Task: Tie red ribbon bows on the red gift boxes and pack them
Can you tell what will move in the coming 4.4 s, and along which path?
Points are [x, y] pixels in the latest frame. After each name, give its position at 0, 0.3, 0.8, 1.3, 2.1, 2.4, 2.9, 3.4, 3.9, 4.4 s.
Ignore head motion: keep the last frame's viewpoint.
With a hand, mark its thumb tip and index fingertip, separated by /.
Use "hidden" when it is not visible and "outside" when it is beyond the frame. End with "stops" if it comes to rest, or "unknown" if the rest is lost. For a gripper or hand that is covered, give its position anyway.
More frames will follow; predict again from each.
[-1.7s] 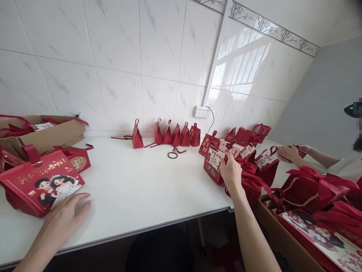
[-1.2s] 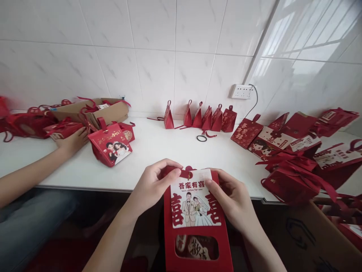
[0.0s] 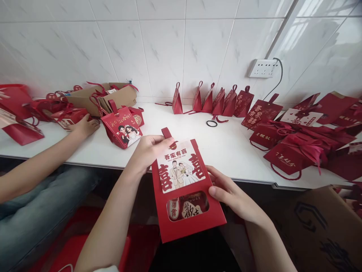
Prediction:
red gift box with window and white wedding-couple card: [186, 189] [187, 191] [226, 135] hidden [207, 132] [202, 140] [162, 132] [152, 115] [155, 112] [148, 113]
left hand: [176, 139]/[172, 146] [175, 143]/[173, 149] [183, 155]/[194, 143] [182, 144]/[182, 111] [172, 122]/[195, 135] [173, 126]/[192, 139] [168, 149]/[156, 139] [156, 129]/[142, 122] [167, 134]/[170, 128] [168, 131]/[166, 126]
right hand: [208, 185]/[196, 163] [205, 179]/[190, 164] [243, 157]/[229, 135] [255, 128]/[222, 105] [228, 116]/[205, 117] [215, 121]/[194, 127] [205, 152]/[207, 147] [201, 157]/[201, 155] stops

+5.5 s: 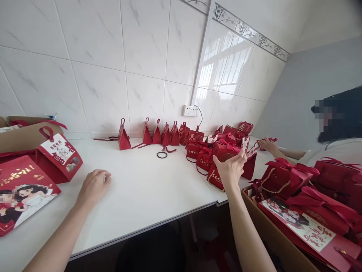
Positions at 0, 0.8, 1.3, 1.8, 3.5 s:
red petal-top gift box with satin bow and gold emblem: [227, 156] [141, 205] [145, 207] [146, 207] [123, 197]
left hand: [107, 177]/[110, 178] [123, 212]/[114, 200] [134, 198]/[133, 188] [125, 213]/[124, 225] [121, 223]/[104, 182]
right hand: [215, 154]/[244, 148] [146, 248]/[168, 205] [159, 202]/[160, 192] [170, 205]/[170, 221] [168, 212]/[165, 200]

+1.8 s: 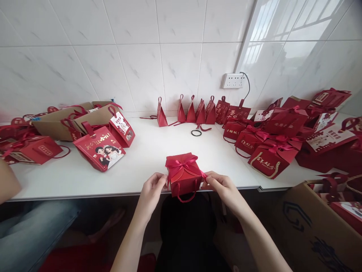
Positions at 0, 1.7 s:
red petal-top gift box with satin bow and gold emblem: [183, 173] [165, 162]
left hand: [167, 174]/[166, 182] [165, 180]/[150, 148]
right hand: [205, 176]/[205, 189] [202, 181]/[200, 171]

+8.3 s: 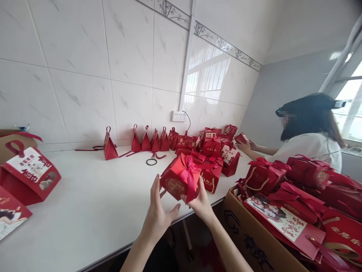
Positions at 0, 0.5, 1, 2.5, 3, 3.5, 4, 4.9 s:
red petal-top gift box with satin bow and gold emblem: [181, 178] [218, 121] [242, 130] [202, 134] [174, 151] [166, 178] [163, 191] [153, 196]
left hand: [176, 201]/[159, 177] [171, 206]/[170, 194] [171, 207]/[171, 198] [171, 207]/[170, 197] [172, 209]/[172, 199] [157, 187]/[137, 164] [166, 191]/[145, 170] [156, 194]/[139, 178]
right hand: [180, 195]/[192, 169] [210, 134]/[227, 123] [244, 130]/[240, 132] [205, 144]/[211, 132] [166, 165]/[188, 152] [151, 197]/[184, 182] [149, 220]/[177, 190] [176, 203]/[173, 216]

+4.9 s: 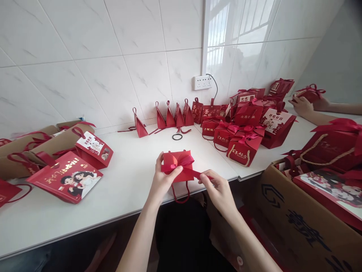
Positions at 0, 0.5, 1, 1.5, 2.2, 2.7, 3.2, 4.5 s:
red petal-top gift box with satin bow and gold emblem: [178, 166] [178, 165] [182, 169] [161, 170] outside outside outside outside
left hand: [180, 164]/[165, 151] [181, 164]/[171, 153] [182, 189]/[175, 153] [152, 179]/[147, 170] outside unknown
right hand: [201, 174]/[199, 184] [202, 190]/[201, 201] [203, 190]/[202, 192] [176, 187]/[177, 162] [130, 230]/[120, 223] [149, 221]/[142, 222] [157, 211]/[150, 214] [216, 131]/[214, 123]

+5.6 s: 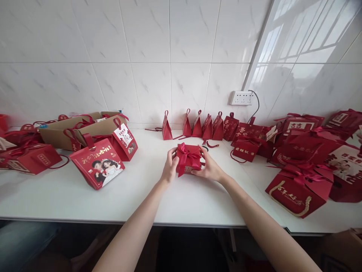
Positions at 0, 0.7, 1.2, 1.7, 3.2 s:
small red gift box with ribbon bow and cord handles: [188, 159] [186, 160] [185, 161] [185, 161] [183, 178]
left hand: [178, 156]/[178, 148] [178, 155]/[176, 159] [176, 155]/[176, 156] [177, 154]/[177, 155] [173, 162]/[174, 162]
right hand: [192, 171]/[196, 144] [208, 148]/[202, 158] [194, 162]/[200, 168] [193, 165]/[200, 168] [195, 159]/[195, 167]

